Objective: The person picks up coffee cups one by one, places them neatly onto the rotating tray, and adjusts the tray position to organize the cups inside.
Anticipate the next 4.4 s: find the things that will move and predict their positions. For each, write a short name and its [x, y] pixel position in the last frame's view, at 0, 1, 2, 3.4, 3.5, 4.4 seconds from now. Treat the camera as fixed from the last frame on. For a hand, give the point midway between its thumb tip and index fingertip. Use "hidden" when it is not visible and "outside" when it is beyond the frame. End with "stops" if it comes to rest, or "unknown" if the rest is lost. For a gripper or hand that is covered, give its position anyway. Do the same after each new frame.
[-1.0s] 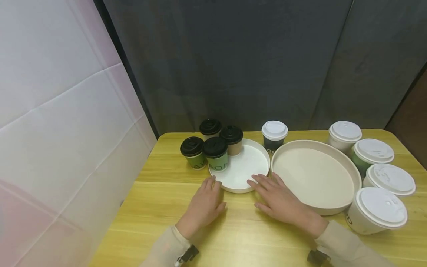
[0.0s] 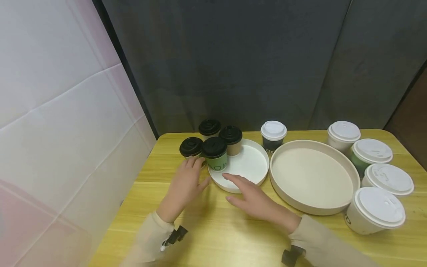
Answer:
green paper cup with black lid: [192, 151] [192, 151] [195, 152] [192, 158] [192, 159] [192, 164]
left hand: [198, 168] [187, 146] [187, 144] [183, 147] [183, 148] [184, 153]
right hand: [215, 184] [189, 177] [188, 170] [189, 168] [188, 169] [189, 176]

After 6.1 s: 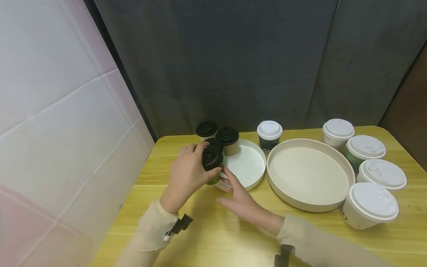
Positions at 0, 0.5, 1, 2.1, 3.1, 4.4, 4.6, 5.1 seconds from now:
green paper cup with black lid: [212, 163] [216, 163] [221, 163] [226, 167] stops
left hand: [205, 156] [209, 157] [213, 157] [218, 161] [219, 163] [218, 163] [218, 162] [226, 171]
right hand: [211, 180] [216, 179] [220, 177] [225, 177] [227, 178] [229, 179] [229, 178] [239, 178]

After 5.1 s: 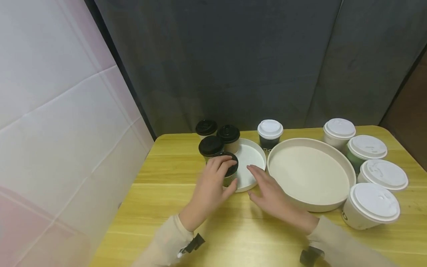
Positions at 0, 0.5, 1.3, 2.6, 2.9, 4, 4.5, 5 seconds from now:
green paper cup with black lid: [228, 168] [228, 168] [228, 168] [217, 165] [215, 164] [212, 158] stops
green paper cup with black lid: [211, 149] [211, 149] [211, 149] [214, 143] [216, 141] [222, 140] stops
brown paper cup with black lid: [230, 139] [230, 139] [230, 139] [237, 138] [239, 137] [245, 140] stops
left hand: [227, 170] [243, 191] [241, 197] [229, 195] [225, 194] [215, 193] [212, 191] [210, 191]
right hand: [239, 178] [246, 183] [247, 187] [245, 187] [244, 188] [242, 190] stops

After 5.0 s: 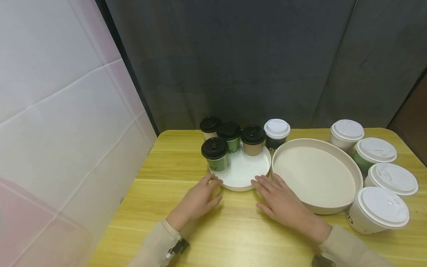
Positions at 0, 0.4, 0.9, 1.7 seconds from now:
left hand: [213, 189] [213, 187] [206, 157] [202, 122]
right hand: [245, 191] [244, 190] [240, 178] [225, 138]

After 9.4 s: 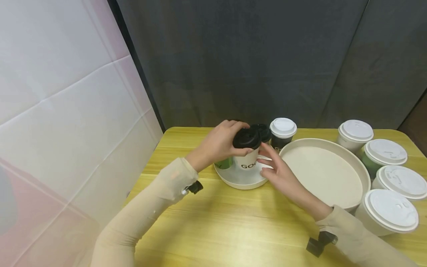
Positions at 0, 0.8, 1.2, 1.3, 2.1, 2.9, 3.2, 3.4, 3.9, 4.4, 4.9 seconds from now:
white paper cup with black lid: [246, 149] [248, 161] [248, 164] stops
left hand: [241, 140] [241, 152] [242, 156] [242, 157] [241, 160] [241, 161] [241, 160] [240, 160] [240, 158] [250, 160] [266, 179]
right hand: [251, 155] [252, 167] [251, 170] [251, 171] [250, 174] [249, 175] [250, 176] [250, 176] [252, 175] [265, 169] [278, 176]

